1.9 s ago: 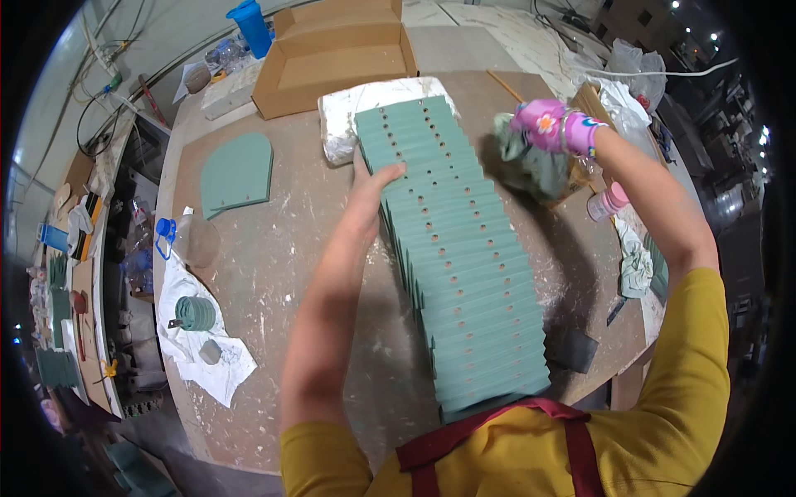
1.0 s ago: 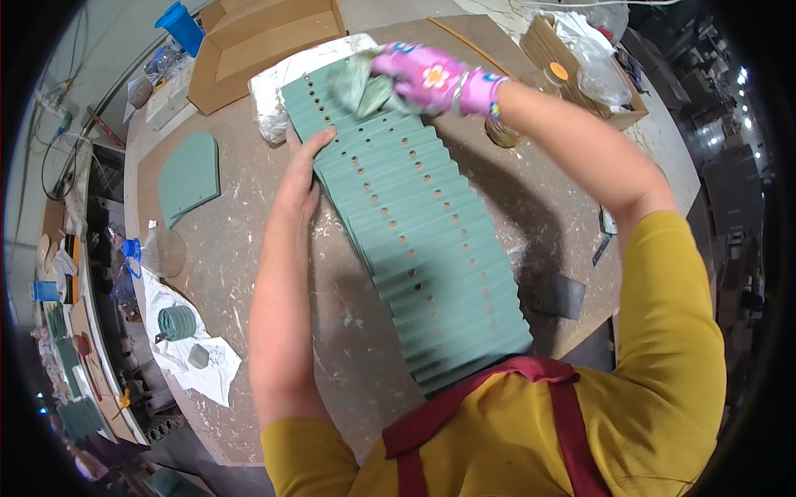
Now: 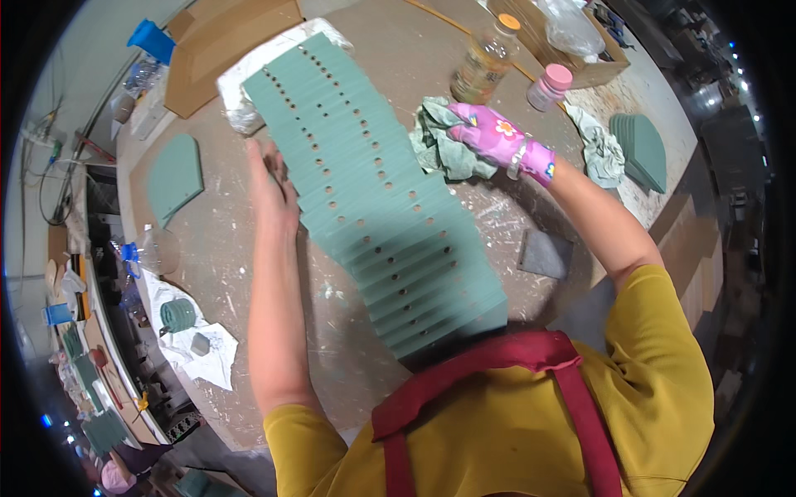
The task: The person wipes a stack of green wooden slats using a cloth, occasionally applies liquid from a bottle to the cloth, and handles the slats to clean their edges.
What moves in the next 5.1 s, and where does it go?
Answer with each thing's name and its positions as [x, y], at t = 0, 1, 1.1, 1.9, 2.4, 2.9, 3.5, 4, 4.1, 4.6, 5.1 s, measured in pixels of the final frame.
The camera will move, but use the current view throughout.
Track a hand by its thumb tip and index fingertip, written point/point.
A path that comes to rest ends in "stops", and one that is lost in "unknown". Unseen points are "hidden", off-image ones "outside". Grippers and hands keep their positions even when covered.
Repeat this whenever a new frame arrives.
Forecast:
stack of green wooden slats: [376, 199] [426, 267] [429, 274] [431, 251] [424, 241] [412, 243] [416, 246] [385, 277] [387, 271] [400, 265] [404, 265]
green-stained wiping cloth: [445, 143] [477, 143] [477, 144] [412, 119] [406, 119] [431, 137] [466, 163] [463, 222] [464, 193] [478, 213] [489, 117]
white wrapped block: [276, 67] [276, 67] [276, 67] [291, 73] [294, 73] [319, 113] [305, 131] stops
left hand: [252, 140]/[275, 137] [288, 193]/[322, 176] [289, 205]/[318, 179] [268, 78]/[234, 61] [300, 41]/[272, 39] [340, 97]/[315, 87] [218, 158]/[243, 125] [240, 205]/[281, 154] [247, 195]/[287, 149] [249, 188]/[282, 148] [265, 101]/[255, 86]
right hand: [447, 126]/[443, 120] [415, 141]/[398, 117] [415, 143]/[399, 114] [427, 146]/[410, 119] [434, 148]/[415, 121] [423, 144]/[406, 117] [482, 175]/[466, 138] [437, 177]/[419, 140] [435, 152]/[422, 111] [430, 152]/[416, 112] [514, 76]/[504, 39]

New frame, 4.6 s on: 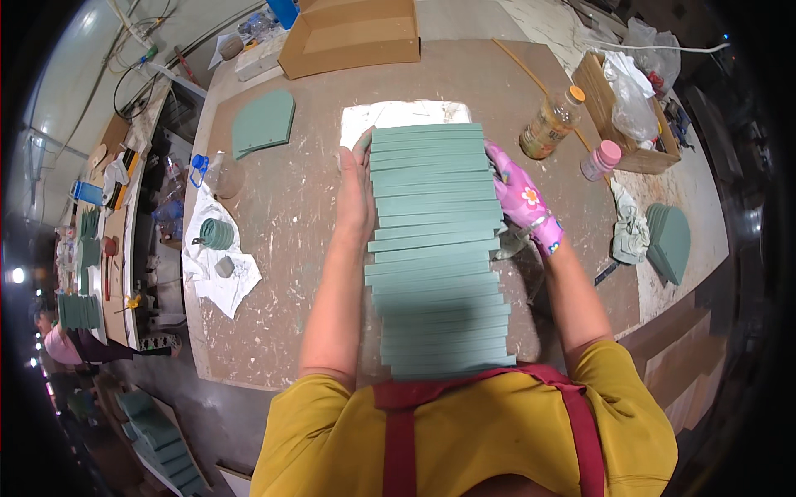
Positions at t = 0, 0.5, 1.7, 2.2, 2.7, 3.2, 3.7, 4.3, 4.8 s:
green-stained wiping cloth: [510, 236] [541, 155] [572, 73] [573, 149] [542, 167] [535, 166] [548, 173] [548, 139] [459, 79]
bottle with orange cap: [552, 124] [552, 124] [552, 124] [520, 87] [513, 109] [502, 84] [506, 104] [505, 89] [287, 115]
left hand: [343, 140]/[374, 126] [382, 83]/[373, 70] [528, 114]/[516, 88] [500, 74]/[537, 66] [497, 94]/[530, 92] [477, 74]/[509, 70] [480, 89]/[511, 84] [471, 90]/[501, 71] [309, 129]/[281, 110]
right hand: [488, 173]/[487, 138] [567, 129]/[568, 99] [586, 89]/[590, 60] [619, 146]/[588, 118] [582, 162]/[562, 137] [573, 169]/[558, 146] [580, 175]/[561, 155] [577, 143]/[559, 119] [481, 99]/[465, 75]

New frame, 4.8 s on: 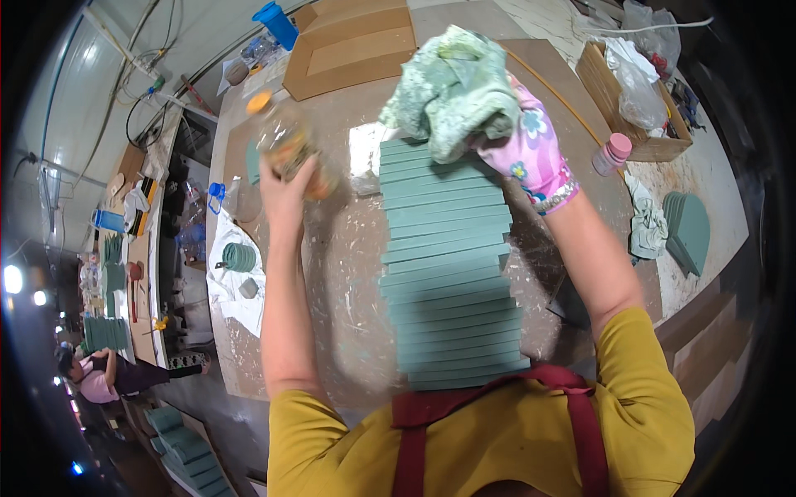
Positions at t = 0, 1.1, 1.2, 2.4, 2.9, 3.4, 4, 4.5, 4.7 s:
stack of green wooden slats: [448, 261] [453, 259] [447, 260] [444, 249] [459, 246] [457, 246] [449, 248] [469, 246] [468, 251]
green-stained wiping cloth: [453, 93] [345, 186] [371, 145] [396, 121] [397, 149] [420, 123] [458, 82] [402, 142] [364, 151]
bottle with orange cap: [291, 147] [283, 214] stops
left hand: [316, 157]/[287, 139] [378, 161]/[390, 150] [375, 161]/[386, 149] [368, 165]/[381, 156] [381, 164]/[386, 154] [377, 161]/[392, 156] [377, 157]/[400, 154] [397, 160]/[406, 153] [404, 169]/[407, 158]
right hand: [477, 111]/[460, 87] [357, 201]/[341, 181] [389, 184]/[385, 163] [396, 146]/[399, 143] [408, 155]/[401, 148] [418, 126]/[408, 111] [480, 64]/[464, 51] [414, 144]/[401, 129] [386, 156]/[367, 141]

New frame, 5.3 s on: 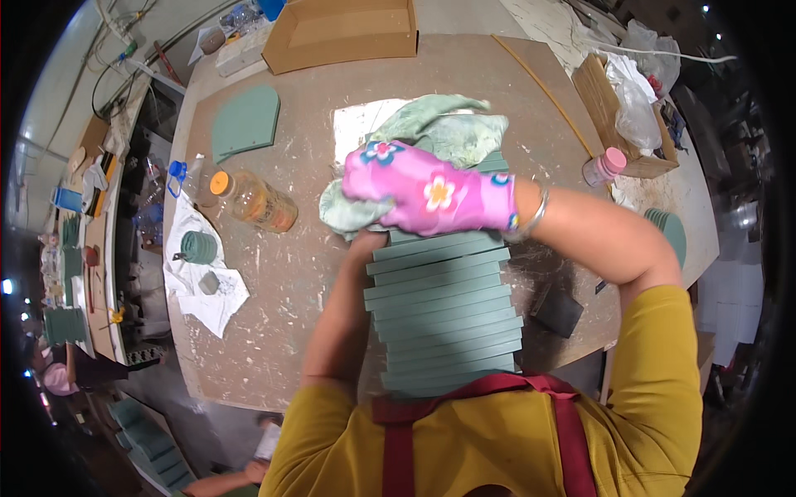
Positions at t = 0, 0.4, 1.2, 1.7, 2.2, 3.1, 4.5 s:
green-stained wiping cloth: [417, 147] [399, 153] [396, 164] [380, 152] [442, 88] [370, 177] [531, 225]
left hand: [374, 174]/[395, 171] [365, 173]/[386, 158] [374, 184]/[398, 176] [367, 171]/[390, 166] [382, 195]/[411, 180] [382, 164]/[406, 149] [417, 407]/[378, 331]
right hand: [381, 217]/[358, 174] [366, 229]/[334, 208] [350, 260]/[331, 242] [359, 226]/[321, 196] [468, 137]/[441, 107] [412, 218]/[397, 187] [529, 226]/[512, 206]

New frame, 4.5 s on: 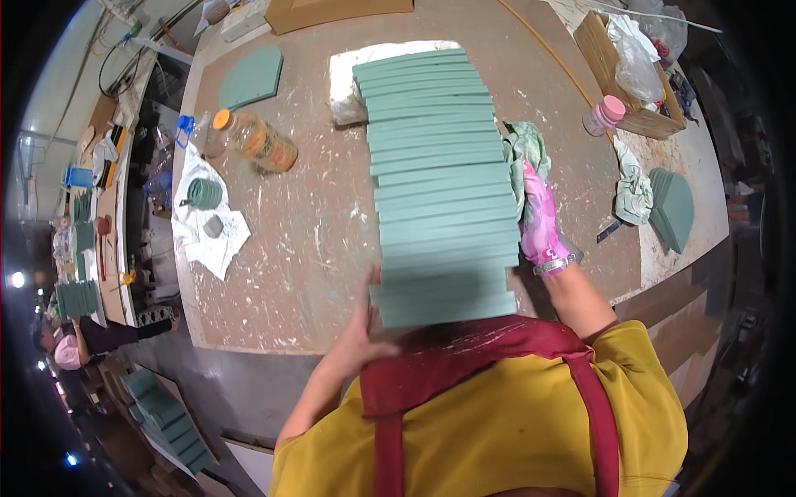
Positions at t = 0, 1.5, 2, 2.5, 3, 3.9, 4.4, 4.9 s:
stack of green wooden slats: [442, 189] [447, 182] [430, 177] [451, 203] [436, 197] [441, 187] stops
green-stained wiping cloth: [525, 162] [337, 293] [299, 281] [387, 127] [423, 165] [486, 59] [451, 91] [476, 75]
bottle with orange cap: [257, 142] [257, 142] [257, 142] [257, 142] [257, 142] [255, 138] [345, 57] [319, 37]
left hand: [406, 341]/[371, 261] [446, 311]/[434, 268] [429, 309]/[416, 278] [433, 307]/[408, 253] [414, 252]/[390, 210] [273, 131]/[224, 124] [359, 69]/[397, 12] [341, 45]/[400, 8]
right hand: [523, 161]/[506, 143] [380, 293]/[357, 277] [343, 293]/[322, 266] [401, 120]/[369, 98] [454, 185]/[429, 149] [530, 49]/[503, 38] [490, 55]/[452, 42] [514, 53]/[481, 36]

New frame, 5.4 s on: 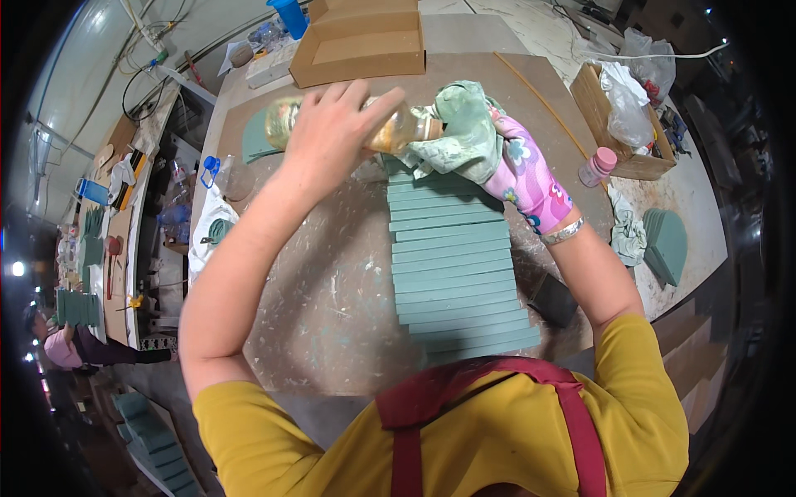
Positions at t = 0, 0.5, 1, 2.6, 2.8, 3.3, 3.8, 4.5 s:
green-stained wiping cloth: [460, 134] [510, 125] [451, 152] [340, 190] [420, 143] [410, 183] [374, 181] [354, 194]
bottle with orange cap: [354, 124] [273, 178] stops
left hand: [366, 135]/[397, 89] [289, 170]/[251, 159] [368, 134]/[375, 122] [372, 178]/[384, 165] [374, 152]/[395, 147] [384, 188]/[384, 155] [364, 182]/[386, 169] [377, 178]/[383, 162]
right hand: [489, 106]/[461, 97] [569, 123]/[542, 104] [482, 177]/[473, 148] [364, 220]/[348, 201] [429, 161]/[418, 147] [426, 233]/[397, 210] [378, 252]/[358, 229] [376, 200]/[364, 194]

